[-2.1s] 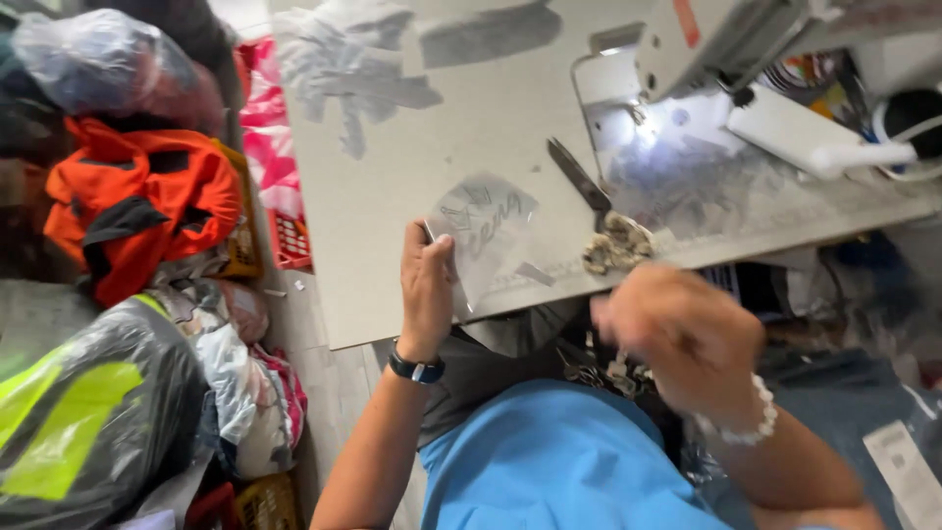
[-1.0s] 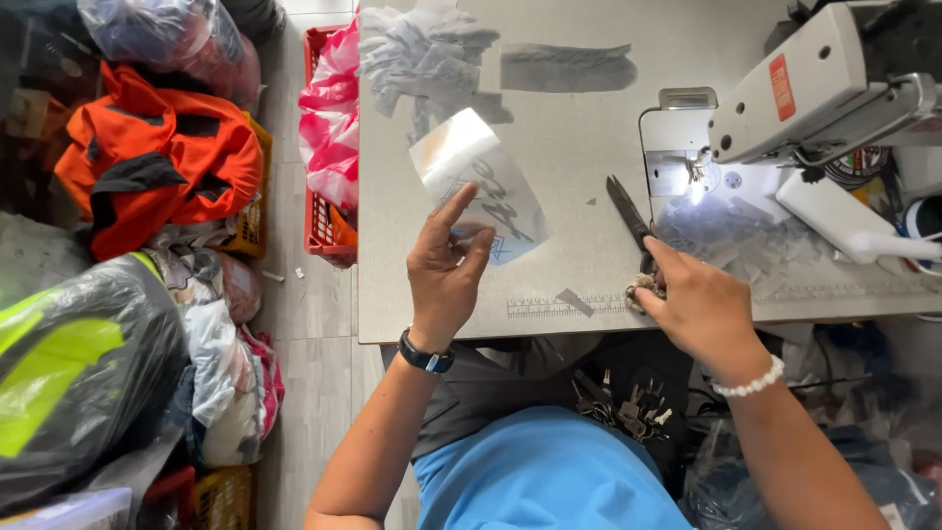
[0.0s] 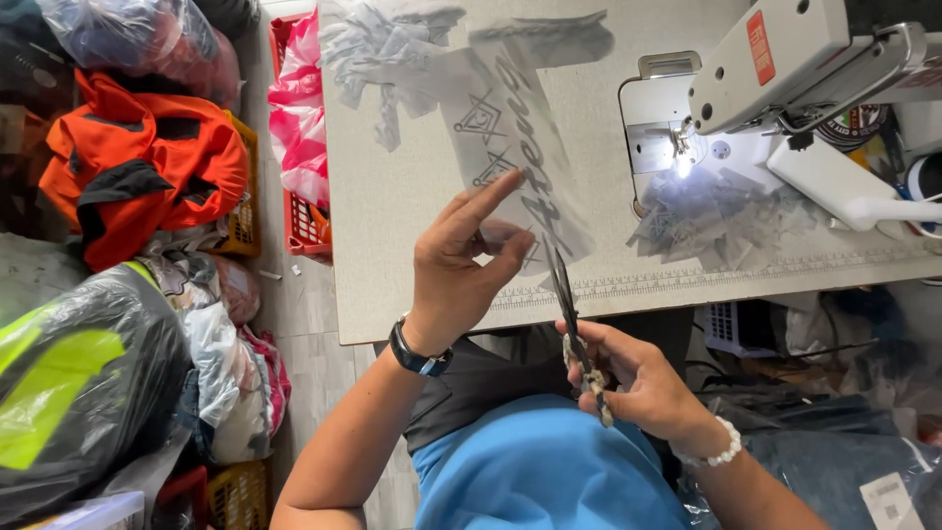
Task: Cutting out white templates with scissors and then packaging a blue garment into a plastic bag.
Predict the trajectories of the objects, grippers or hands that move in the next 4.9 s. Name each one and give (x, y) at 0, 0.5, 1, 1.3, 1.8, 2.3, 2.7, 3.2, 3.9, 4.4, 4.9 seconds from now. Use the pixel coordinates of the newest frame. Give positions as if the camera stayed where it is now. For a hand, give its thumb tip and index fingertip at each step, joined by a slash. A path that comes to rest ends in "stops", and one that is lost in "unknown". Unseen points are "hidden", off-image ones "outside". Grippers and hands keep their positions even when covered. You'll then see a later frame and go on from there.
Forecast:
scissors with cloth-wrapped handles: (571, 327) (577, 327) (586, 325) (586, 324) (613, 346) (608, 367) (650, 280) (712, 226) (573, 319) (538, 290) (540, 282)
translucent sheet with lettering and two emblems: (515, 159) (533, 181) (554, 187) (567, 202) (607, 244) (623, 274) (568, 195) (570, 186) (500, 154) (515, 152) (543, 166)
left hand: (525, 236)/(510, 176) (538, 243)/(526, 183) (550, 260)/(552, 201) (553, 269)/(557, 204) (552, 304)/(586, 262) (563, 350)/(600, 300) (583, 277)/(572, 204) (566, 241)/(560, 208) (480, 194)/(456, 141) (516, 195)/(483, 155) (528, 216)/(489, 179)
right hand: (574, 401)/(562, 324) (583, 382)/(569, 323) (592, 386)/(577, 321) (597, 395)/(585, 329) (636, 397)/(600, 331) (634, 416)/(593, 354) (597, 351)/(623, 280) (671, 270)/(704, 230) (585, 376)/(584, 321) (531, 355)/(537, 296) (533, 341)/(537, 281)

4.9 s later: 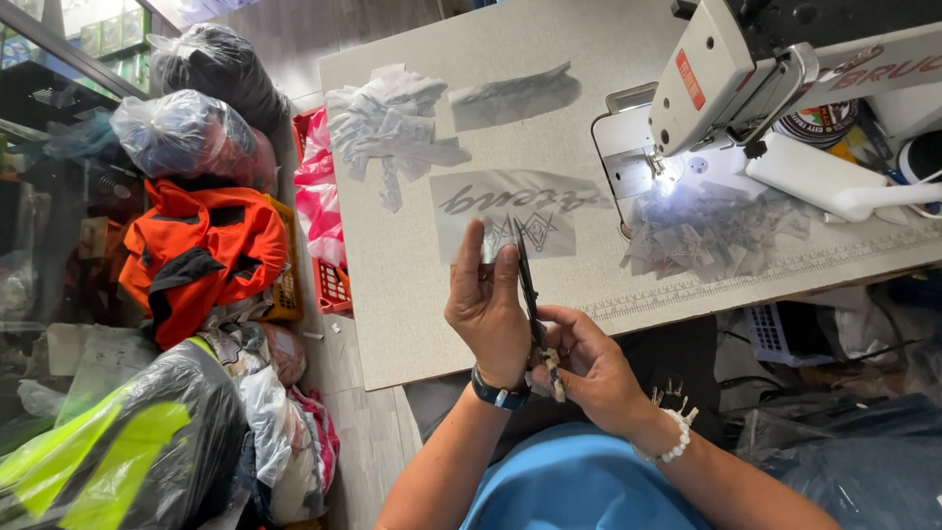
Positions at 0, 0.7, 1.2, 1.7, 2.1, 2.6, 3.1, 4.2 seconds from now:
scissors with cloth-wrapped handles: (533, 312) (533, 314) (540, 308) (561, 316) (576, 325) (580, 326) (583, 320) (649, 312)
translucent sheet with lettering and two emblems: (518, 209) (516, 211) (540, 229) (558, 255) (550, 269) (560, 273) (587, 288) (588, 253)
left hand: (512, 254)/(472, 227) (510, 260)/(473, 232) (520, 274)/(486, 245) (513, 285)/(488, 245) (522, 297)/(519, 255) (532, 302)/(540, 262) (545, 307)/(559, 272) (588, 281)/(599, 246)
right hand: (536, 369)/(535, 311) (541, 371)/(540, 318) (545, 366)/(542, 312) (566, 371)/(564, 309) (596, 386)/(587, 324) (596, 385)/(585, 333) (590, 377)/(587, 339) (652, 350)/(660, 327)

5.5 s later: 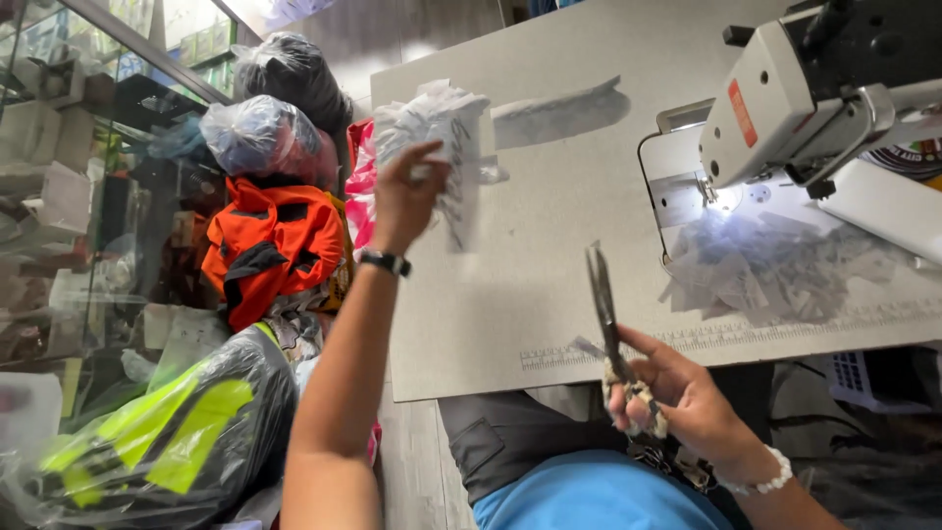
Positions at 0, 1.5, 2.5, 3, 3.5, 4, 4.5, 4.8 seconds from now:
scissors with cloth-wrapped handles: (614, 350) (629, 332) (607, 387) (612, 389) (607, 381) (613, 386) (609, 370) (608, 367)
translucent sheet with lettering and three emblems: (559, 116) (539, 183) (528, 256) (534, 253) (553, 273) (570, 299) stops
left hand: (447, 171)/(442, 147) (530, 190)/(529, 142) (539, 317)/(514, 251) (546, 322)/(529, 256) (565, 338)/(549, 272) (559, 308)/(543, 255) (574, 317)/(553, 279) (579, 320)/(556, 282)
right hand: (629, 411)/(608, 328) (623, 385)/(633, 317) (623, 453)/(613, 369) (633, 457)/(617, 380) (626, 455)/(610, 373) (624, 449)/(608, 363) (618, 432)/(610, 352) (611, 432)/(611, 353)

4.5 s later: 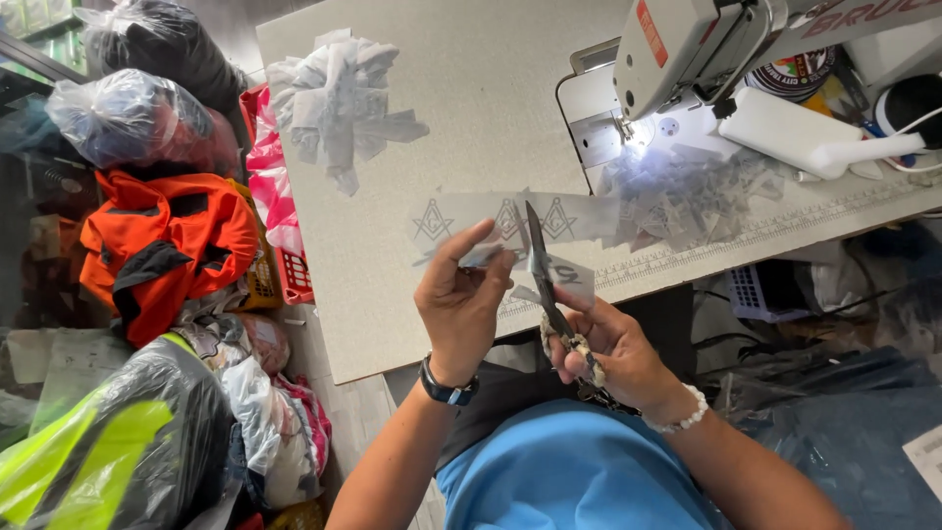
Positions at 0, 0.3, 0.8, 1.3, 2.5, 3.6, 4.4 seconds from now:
scissors with cloth-wrapped handles: (551, 306) (549, 304) (609, 278) (624, 295) (556, 334) (537, 326) (616, 276)
translucent sheet with lettering and three emblems: (508, 236) (502, 240) (561, 224) (521, 241) (489, 298) (524, 289) (598, 251)
left hand: (510, 255)/(485, 219) (516, 258)/(488, 222) (594, 233)/(572, 200) (532, 232)/(530, 216) (485, 297)/(498, 247) (511, 284)/(484, 218) (594, 240)/(582, 172)
right hand: (565, 363)/(549, 290) (559, 365)/(550, 290) (602, 311)/(610, 262) (639, 333)/(638, 272) (595, 392)/(559, 325) (559, 387)/(548, 323) (608, 321)/(614, 265)

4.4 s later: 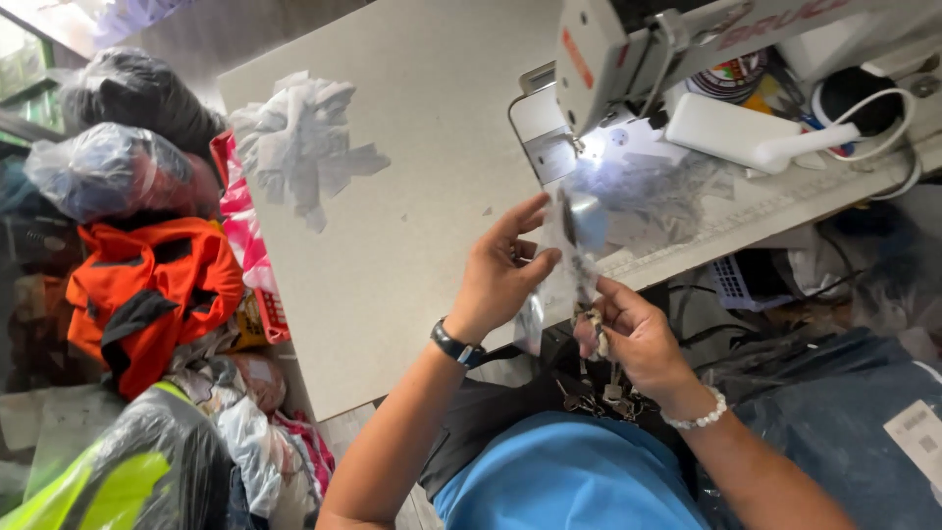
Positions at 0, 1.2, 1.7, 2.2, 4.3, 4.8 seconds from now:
scissors with cloth-wrapped handles: (583, 287) (596, 248) (476, 167) (446, 165) (460, 156) (460, 156)
translucent sheet with lettering and three emblems: (559, 265) (304, 156) hidden hidden hidden hidden
left hand: (554, 255)/(535, 191) (301, 153)/(258, 126) (457, 295)/(429, 243) (580, 347)/(538, 279) unknown
right hand: (579, 331)/(581, 276) (598, 300)/(598, 246) (470, 210)/(473, 191) (462, 210)/(455, 210) unknown

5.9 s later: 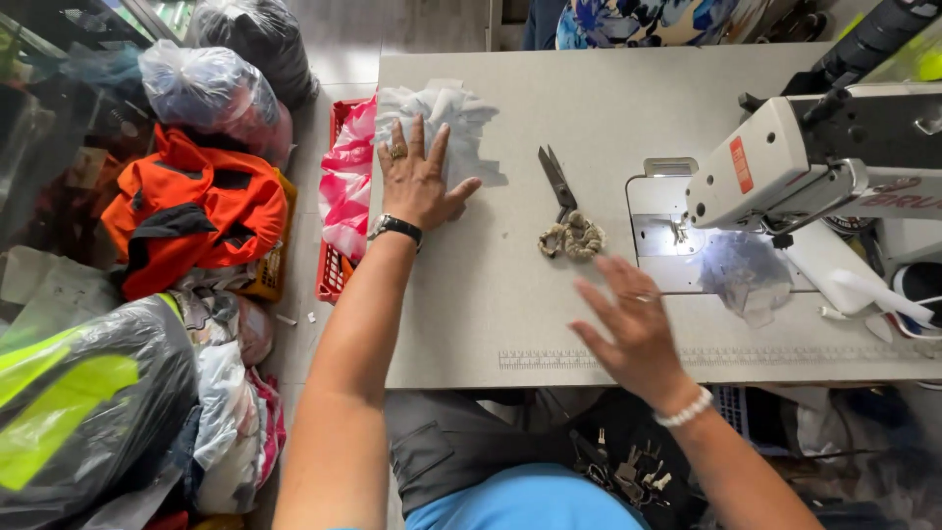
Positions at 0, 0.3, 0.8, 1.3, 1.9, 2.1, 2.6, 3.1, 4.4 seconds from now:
scissors with cloth-wrapped handles: (568, 209) (580, 177) (611, 155) stops
pile of white cut-out templates: (439, 135) (436, 151) (452, 201) stops
translucent lettered strip: hidden hidden hidden (541, 254) (591, 225) (585, 218) (559, 309) (583, 331) (607, 322)
translucent lettered strip: hidden hidden hidden hidden (479, 208) (472, 205) (543, 307) (579, 326) (601, 322)
left hand: (478, 184)/(449, 132) (496, 202)/(455, 162) (501, 294)/(481, 239) (551, 258)/(532, 225) (491, 240)/(468, 209) (478, 233)/(466, 207) (549, 322)/(559, 276) (554, 286)/(557, 245) (479, 272)/(451, 216)
right hand: (580, 312)/(583, 279) (547, 237)/(556, 197) (516, 295)/(541, 238) (545, 271)/(552, 235) (602, 228)/(608, 226) (584, 225)/(593, 224) (666, 334)/(662, 324) (603, 350)/(606, 340) (532, 251)/(538, 241)

